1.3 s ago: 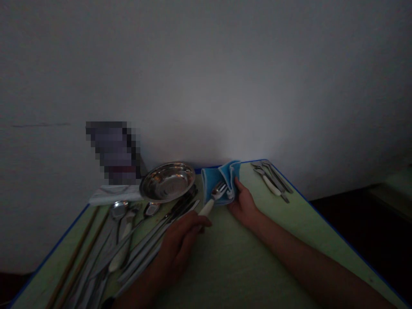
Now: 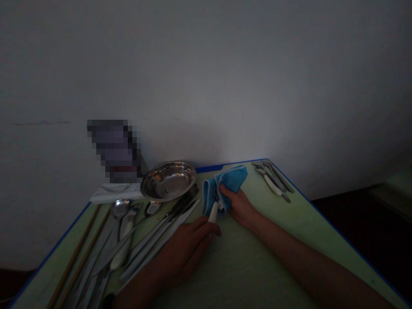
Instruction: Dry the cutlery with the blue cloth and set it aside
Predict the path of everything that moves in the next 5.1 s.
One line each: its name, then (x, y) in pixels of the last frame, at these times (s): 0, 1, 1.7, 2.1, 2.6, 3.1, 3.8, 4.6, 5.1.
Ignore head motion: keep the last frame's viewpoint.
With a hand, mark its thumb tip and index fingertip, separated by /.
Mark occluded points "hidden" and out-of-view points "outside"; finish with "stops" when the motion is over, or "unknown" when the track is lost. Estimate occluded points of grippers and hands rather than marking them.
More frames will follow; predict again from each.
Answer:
blue cloth: (223, 186) (224, 185) (215, 186) (209, 191) (216, 188) (211, 190) (212, 186) (173, 180) (156, 240)
white-handled fork: (214, 210) (210, 207) (209, 207) (211, 213) (215, 208) (190, 205) (176, 209) (53, 223) (80, 176)
left hand: (211, 237)/(221, 238) (206, 229)/(215, 232) (205, 232)/(214, 233) (208, 236)/(216, 237) (207, 231)/(216, 233) (200, 215)/(187, 189) (170, 202)/(171, 168) (44, 177)/(69, 151) (115, 172)/(129, 179)
right hand: (219, 186)/(217, 186) (229, 180)/(221, 181) (226, 182)/(224, 186) (215, 193)/(213, 188) (232, 176)/(224, 181) (228, 177)/(219, 177) (228, 164)/(216, 169) (184, 148)/(172, 151) (143, 239)/(149, 229)

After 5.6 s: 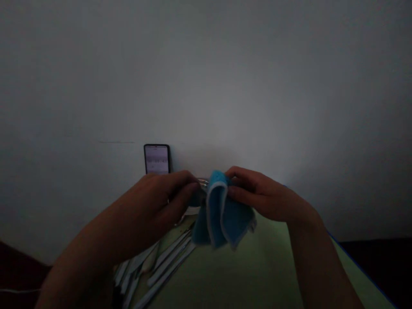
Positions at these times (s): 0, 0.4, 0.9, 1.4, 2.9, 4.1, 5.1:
blue cloth: (223, 212) (215, 211) (258, 247) (252, 245) (252, 239) (260, 243) (252, 236)
white-handled fork: (203, 184) (194, 186) (215, 200) (213, 212) (213, 200) (221, 208) (218, 198)
left hand: (203, 191)/(198, 206) (197, 175)/(195, 192) (221, 194)/(215, 209) (209, 212)/(205, 224) (197, 214)/(205, 190) (209, 218)/(209, 200) (212, 199)/(204, 207)
right hand: (228, 192)/(218, 191) (225, 211)/(212, 213) (217, 209)/(211, 213) (224, 223)/(220, 221) (228, 216)/(222, 213) (236, 222)/(227, 218) (224, 217)/(216, 210)

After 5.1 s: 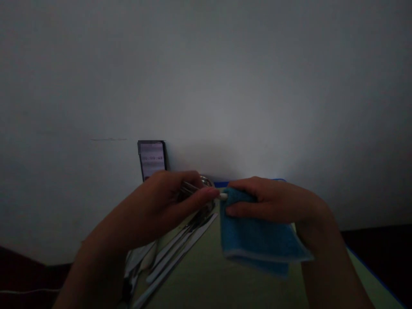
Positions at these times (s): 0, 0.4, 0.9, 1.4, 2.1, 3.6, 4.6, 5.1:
blue cloth: (257, 234) (266, 237) (264, 243) (264, 242) (260, 229) (262, 230) (259, 232) (254, 220)
white-handled fork: (219, 195) (218, 198) (214, 205) (218, 209) (218, 196) (221, 200) (216, 205) (211, 198)
left hand: (213, 197)/(204, 206) (210, 208)/(212, 193) (209, 221)/(219, 198) (219, 225)/(227, 204) (204, 203)/(207, 188) (204, 195)/(197, 212) (204, 201)/(203, 206) (200, 196)/(199, 210)
right hand: (227, 216)/(217, 208) (235, 218)/(222, 209) (232, 225)/(217, 216) (228, 212)/(222, 217) (234, 209)/(228, 209) (231, 211)/(225, 208) (228, 218)/(222, 206) (235, 197)/(232, 205)

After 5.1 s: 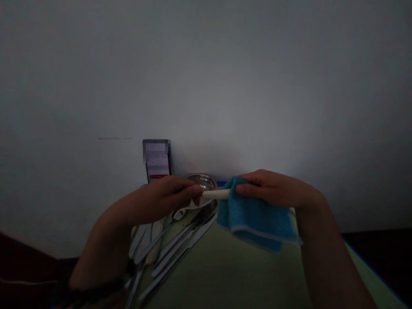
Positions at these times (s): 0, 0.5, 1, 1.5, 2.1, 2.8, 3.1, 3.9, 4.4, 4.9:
blue cloth: (255, 216) (256, 220) (257, 232) (249, 223) (253, 218) (260, 220) (260, 221) (253, 227) stops
white-handled fork: (212, 194) (207, 199) (211, 203) (211, 191) (217, 188) (220, 188) (221, 189) (216, 195) (217, 199) (218, 202)
left hand: (201, 192)/(200, 207) (196, 197)/(192, 211) (208, 198)/(201, 213) (210, 180)/(202, 197) (213, 188)/(205, 189) (204, 187)/(193, 206) (205, 182)/(189, 207) (213, 202)/(217, 190) (211, 207)/(219, 192) (216, 213)/(216, 195)
right hand: (236, 193)/(233, 202) (234, 201)/(230, 204) (222, 217)/(215, 208) (217, 208)/(213, 196) (225, 204)/(224, 197) (229, 205)/(227, 203) (229, 203)/(232, 206) (222, 205)/(223, 208) (223, 204)/(223, 205) (223, 205)/(224, 205)

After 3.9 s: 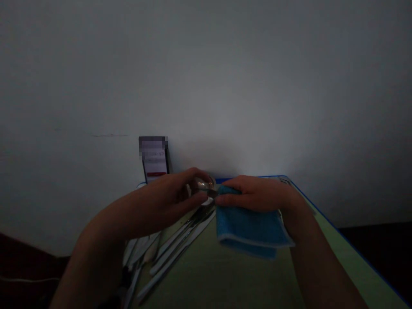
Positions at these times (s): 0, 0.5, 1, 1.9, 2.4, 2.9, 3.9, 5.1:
white-handled fork: (212, 193) (213, 197) (214, 200) (213, 200) (212, 196) (205, 200) (210, 194) (212, 192)
left hand: (208, 200)/(213, 188) (206, 205)/(215, 190) (211, 211)/(212, 193) (209, 212)/(214, 197) (203, 205)/(210, 191) (210, 210)/(212, 197) (213, 199)/(211, 195) (202, 201)/(205, 186)
right hand: (217, 203)/(219, 206) (218, 202)/(219, 203) (218, 203)/(220, 203) (221, 212)/(218, 208) (228, 216)/(220, 201) (218, 198)/(226, 207) (228, 205)/(223, 204) (231, 199)/(230, 205)

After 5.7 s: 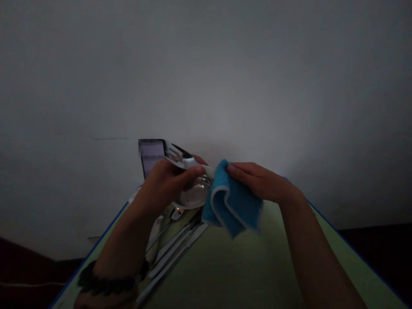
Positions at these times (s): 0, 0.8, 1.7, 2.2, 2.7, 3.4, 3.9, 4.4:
blue cloth: (232, 200) (234, 164) (216, 158) (236, 150) (234, 145) (224, 152) (236, 159) (226, 153)
white-handled fork: (200, 168) (200, 162) (215, 174) (224, 177) (219, 167) (225, 177) (197, 173) (202, 169)
left hand: (206, 169)/(206, 171) (206, 166)/(207, 176) (222, 181)/(215, 196) (230, 184)/(224, 202) (225, 172)/(225, 191) (234, 181)/(231, 198) (192, 181)/(192, 202) (205, 176)/(203, 197)
right hand: (227, 170)/(227, 186) (238, 155)/(223, 150) (226, 155)/(223, 157) (245, 146)/(238, 143) (249, 144)/(242, 144) (230, 149)/(222, 154) (242, 153)/(232, 155) (237, 143)/(221, 142)

